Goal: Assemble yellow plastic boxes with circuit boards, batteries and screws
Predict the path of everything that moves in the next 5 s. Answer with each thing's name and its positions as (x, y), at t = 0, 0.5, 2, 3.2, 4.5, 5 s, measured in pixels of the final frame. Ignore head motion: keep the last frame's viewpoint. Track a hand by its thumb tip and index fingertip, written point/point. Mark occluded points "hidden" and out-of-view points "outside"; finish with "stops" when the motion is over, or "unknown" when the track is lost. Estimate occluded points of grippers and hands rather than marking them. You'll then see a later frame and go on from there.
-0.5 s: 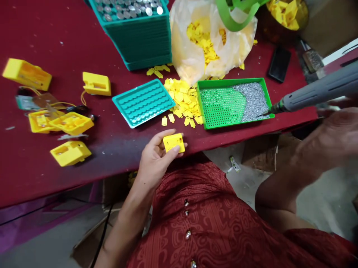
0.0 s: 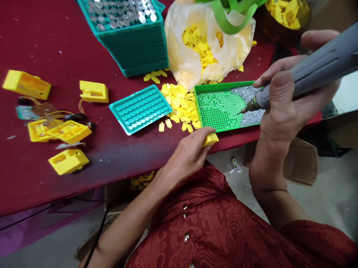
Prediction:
yellow plastic box: (210, 139) (202, 139) hidden (197, 142) (194, 144) (194, 146)
grey electric screwdriver: (310, 73) (307, 91) (335, 50) hidden (256, 112) (256, 107)
green tray of screws: (229, 106) (229, 106) (223, 108) (212, 111) stops
left hand: (209, 145)/(218, 133) (209, 145)/(205, 128) (211, 119)/(211, 117) (203, 142)/(203, 129) (201, 145)/(200, 134) (203, 149)/(202, 135)
right hand: (272, 68)/(300, 44) (274, 104)/(277, 85) unknown

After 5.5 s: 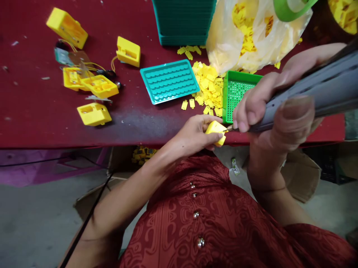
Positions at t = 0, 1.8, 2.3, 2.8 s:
yellow plastic box: (216, 133) (218, 127) (208, 105) (210, 110)
grey electric screwdriver: (308, 97) (200, 135) stops
green tray of screws: (242, 95) (257, 104) (253, 104) (263, 103)
left hand: (225, 136)/(227, 127) (242, 117)/(222, 120) (223, 92)/(217, 91) (227, 98)/(222, 99)
right hand: (253, 119)/(222, 72) (262, 83)/(262, 80) (290, 112)/(285, 119) (293, 93)/(295, 90)

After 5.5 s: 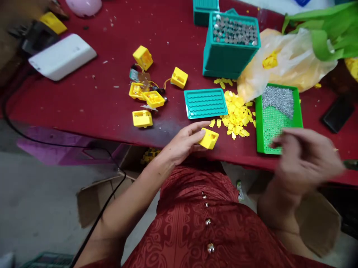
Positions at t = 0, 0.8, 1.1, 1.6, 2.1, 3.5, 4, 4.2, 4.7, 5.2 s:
yellow plastic box: (142, 118) (142, 118) (142, 119) (150, 133) (149, 130) (172, 137) (149, 124) (140, 122) (172, 135) (186, 137)
small circuit board with wired speaker: (149, 108) (149, 108) (154, 118) (164, 136) (174, 136) (184, 130) (176, 126) (172, 124) (159, 117) (182, 119)
left hand: (208, 131)/(211, 124) (145, 158)/(146, 161) (148, 126)/(133, 113) (147, 137)/(147, 130) (156, 134)/(147, 123) (167, 128)/(174, 129) (154, 125)/(154, 119) (134, 113)/(147, 119) (162, 129)/(177, 128) (186, 135)/(189, 122)

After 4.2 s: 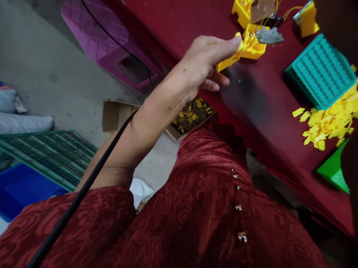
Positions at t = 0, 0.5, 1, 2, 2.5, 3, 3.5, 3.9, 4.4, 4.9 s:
yellow plastic box: (230, 55) (261, 97) (278, 109) (289, 116) (287, 114) (285, 127) (278, 127) (264, 115) (276, 124) (282, 126)
small circuit board with wired speaker: (274, 82) (293, 59) (296, 84) (305, 97) (311, 98) (304, 109) (318, 111) (271, 130) (284, 128) (287, 131)
left hand: (239, 35)/(241, 56) (259, 81)/(270, 92) (291, 107)/(285, 93) (293, 118)/(298, 99) (300, 108)/(293, 101) (308, 137)/(290, 117) (302, 132)/(284, 120) (265, 116)/(274, 106) (281, 130)/(289, 116) (286, 147)/(294, 121)

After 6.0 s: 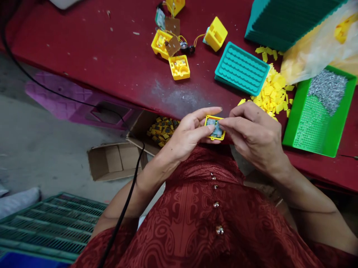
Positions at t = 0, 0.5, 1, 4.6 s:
grey electric screwdriver: (352, 142) (352, 142) outside hidden
yellow plastic box: (215, 127) (231, 120) (261, 129) (237, 122)
small circuit board with wired speaker: (215, 128) (231, 120) (261, 130) (235, 118)
left hand: (221, 127)/(223, 111) (236, 122)/(239, 106) (273, 133)/(268, 122) (260, 130)/(248, 113)

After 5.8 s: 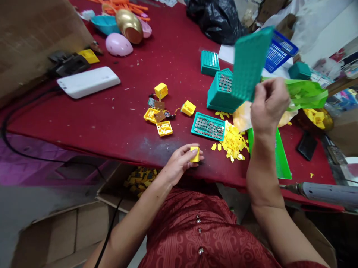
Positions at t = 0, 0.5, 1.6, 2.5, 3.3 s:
yellow plastic box: (195, 154) (194, 155) (200, 156) (207, 156) (204, 157)
empty teal ribbed tray: (251, 63) (262, 43) hidden hidden hidden
left hand: (202, 149)/(199, 147) (202, 150)/(199, 147) (202, 151)/(203, 149) (208, 152)/(209, 148) (208, 153)/(207, 148)
right hand: (258, 84)/(255, 90) (272, 57)/(269, 55) (218, 137)/(214, 140) (211, 146)/(208, 145) (207, 152)/(208, 154)

